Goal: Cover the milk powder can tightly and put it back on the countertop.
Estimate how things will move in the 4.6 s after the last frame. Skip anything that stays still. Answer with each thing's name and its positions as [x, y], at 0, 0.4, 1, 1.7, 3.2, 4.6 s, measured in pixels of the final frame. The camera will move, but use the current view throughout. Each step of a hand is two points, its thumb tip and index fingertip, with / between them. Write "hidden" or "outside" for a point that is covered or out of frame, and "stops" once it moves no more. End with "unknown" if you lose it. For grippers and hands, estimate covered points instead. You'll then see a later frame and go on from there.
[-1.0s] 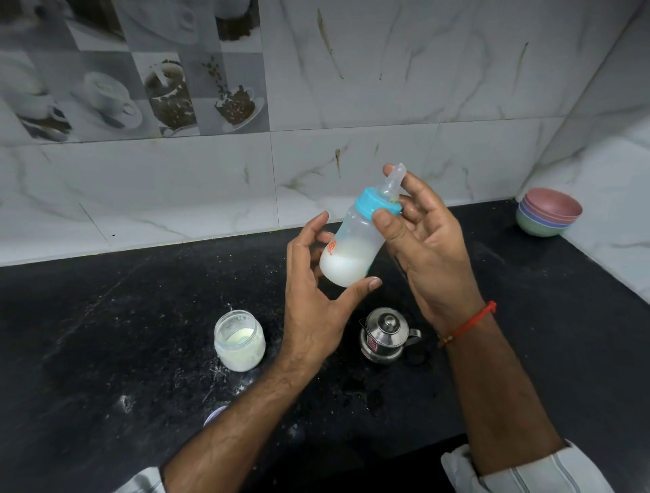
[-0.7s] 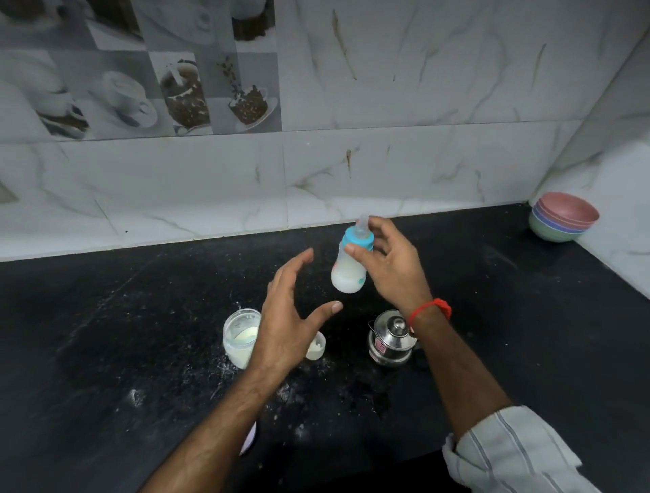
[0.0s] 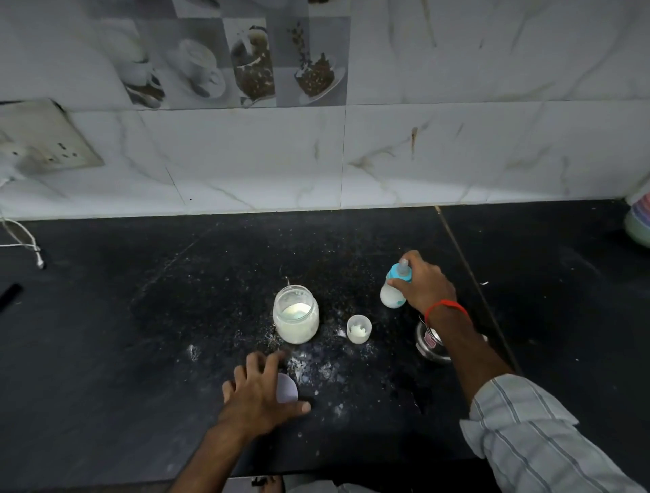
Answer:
clear milk powder jar: [296, 315] [296, 315] [296, 315] [330, 309] [348, 310] [312, 299]
lavender jar lid: [283, 389] [305, 369] [357, 309] [345, 299] [361, 294] [315, 283]
left hand: [313, 402]/[287, 352] [328, 365]/[308, 340] [317, 338]/[268, 290] [344, 340]/[323, 257] [357, 344]/[351, 247] [336, 319]/[301, 277]
right hand: [390, 281]/[403, 268] [359, 302]/[364, 271] [350, 330]/[356, 280] [357, 323]/[335, 269] [365, 284]/[368, 256] [335, 276]/[352, 254]

